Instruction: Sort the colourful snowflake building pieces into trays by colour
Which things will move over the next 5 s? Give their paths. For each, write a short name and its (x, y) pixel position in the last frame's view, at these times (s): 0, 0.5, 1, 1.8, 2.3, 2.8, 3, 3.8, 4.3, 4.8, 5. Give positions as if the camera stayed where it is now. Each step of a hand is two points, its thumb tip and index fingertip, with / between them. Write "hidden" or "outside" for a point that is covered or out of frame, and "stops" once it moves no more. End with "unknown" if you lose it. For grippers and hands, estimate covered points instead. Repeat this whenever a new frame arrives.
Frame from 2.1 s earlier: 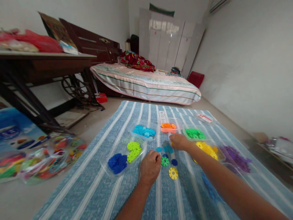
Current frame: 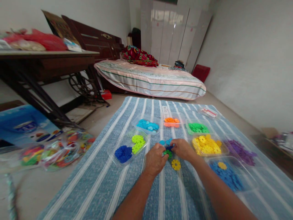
dark blue snowflake piece: (169, 148) (167, 149) (170, 153) (147, 147) (132, 142) stops
green snowflake piece: (168, 155) (168, 155) (168, 155) (168, 155) (169, 163) hidden hidden hidden hidden hidden hidden
yellow snowflake piece: (176, 165) (176, 165) (176, 165) (176, 165) (176, 165) (176, 165) (176, 165) (183, 159) hidden hidden hidden
left hand: (167, 156)/(167, 154) (165, 153)/(166, 149) (167, 154)/(167, 160) (153, 145)/(150, 149) (166, 163)/(165, 161) (194, 129)/(193, 131) (181, 160)/(179, 158) (188, 158)/(186, 155) (164, 140)/(163, 139) (164, 147)/(161, 144) (166, 144)/(164, 139)
right hand: (173, 149)/(170, 148) (171, 152)/(168, 150) (176, 152)/(174, 148) (185, 151)/(182, 151) stops

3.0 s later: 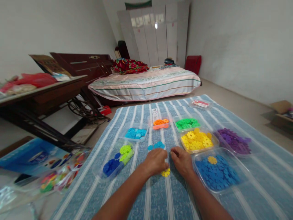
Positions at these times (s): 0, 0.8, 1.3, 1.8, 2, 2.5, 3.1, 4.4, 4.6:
yellow snowflake piece: (166, 171) (169, 165) hidden hidden hidden hidden hidden hidden hidden
left hand: (167, 166)/(166, 164) (170, 163)/(169, 160) (152, 147)/(152, 146) (154, 153)/(151, 151) (156, 149)/(155, 145) (152, 148)/(150, 150) (159, 149)/(157, 149) (140, 138)/(141, 138) (139, 133)/(139, 135)

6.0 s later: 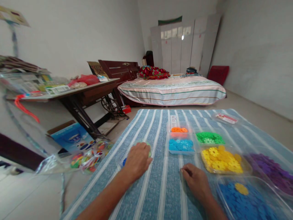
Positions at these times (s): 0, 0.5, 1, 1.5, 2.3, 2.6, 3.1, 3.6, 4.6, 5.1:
clear tray for dark blue and lime pieces: (136, 157) (139, 167) (187, 170) (185, 167) stops
left hand: (151, 158)/(150, 153) (132, 180)/(138, 183) (176, 182)/(181, 185) (176, 183)/(182, 173) (165, 178)/(166, 169) (164, 178)/(166, 169) (163, 179)/(166, 171) (164, 180)/(166, 172) (164, 181)/(165, 174) (164, 182)/(166, 175)

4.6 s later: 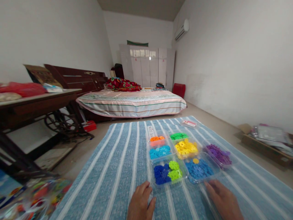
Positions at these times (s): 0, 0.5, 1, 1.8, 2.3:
clear tray for dark blue and lime pieces: (168, 172) (168, 172) (169, 174) (156, 206) (155, 186)
left hand: (152, 198)/(152, 190) (152, 199)/(153, 191) (160, 196)/(164, 184) (144, 190)/(144, 196) (140, 168)/(140, 179)
right hand: (206, 184)/(206, 189) (207, 187)/(207, 187) (206, 190)/(206, 188) (171, 193)/(174, 200) (166, 164)/(167, 172)

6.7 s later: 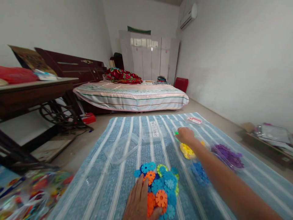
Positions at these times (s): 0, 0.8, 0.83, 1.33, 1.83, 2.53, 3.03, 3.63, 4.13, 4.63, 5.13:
clear tray for yellow pieces: (189, 150) (193, 148) (193, 148) (174, 152) (157, 156) (185, 136) (197, 145) (196, 150) stops
clear tray for medium blue pieces: (202, 172) (202, 172) (202, 172) (202, 172) (202, 172) (202, 172) (202, 172) (202, 172) (209, 172) (202, 197) (151, 205)
left hand: (153, 207)/(148, 181) (154, 180)/(147, 168) (154, 179)/(147, 168) (156, 174)/(150, 164) (150, 172)/(146, 162) (153, 173)/(150, 164) (151, 172)/(149, 164) (151, 173)/(149, 165) (151, 171)/(149, 165) (152, 173)/(150, 166) (151, 173)/(152, 168)
right hand: (177, 136)/(178, 134) (199, 139)/(202, 143) (199, 139)/(202, 143) (182, 142)/(184, 141) (163, 149)/(163, 151) (190, 129)/(188, 127) (201, 136)/(206, 136) (198, 159)/(200, 158) (224, 186)/(220, 179) (219, 197)/(226, 204) (165, 186)/(165, 183)

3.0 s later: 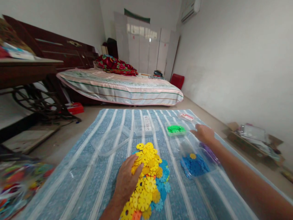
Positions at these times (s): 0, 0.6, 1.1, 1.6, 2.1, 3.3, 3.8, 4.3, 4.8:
clear tray for medium blue pieces: (196, 165) (196, 165) (196, 165) (190, 185) (146, 188) hidden (202, 172) stops
clear tray for green pieces: (176, 130) (176, 130) (176, 130) (176, 130) (176, 130) (176, 130) (176, 130) (170, 135) (161, 141)
right hand: (192, 132)/(196, 132) (187, 153)/(189, 153) (208, 178)/(205, 172) (203, 187)/(209, 193) (154, 178)/(154, 175) unknown

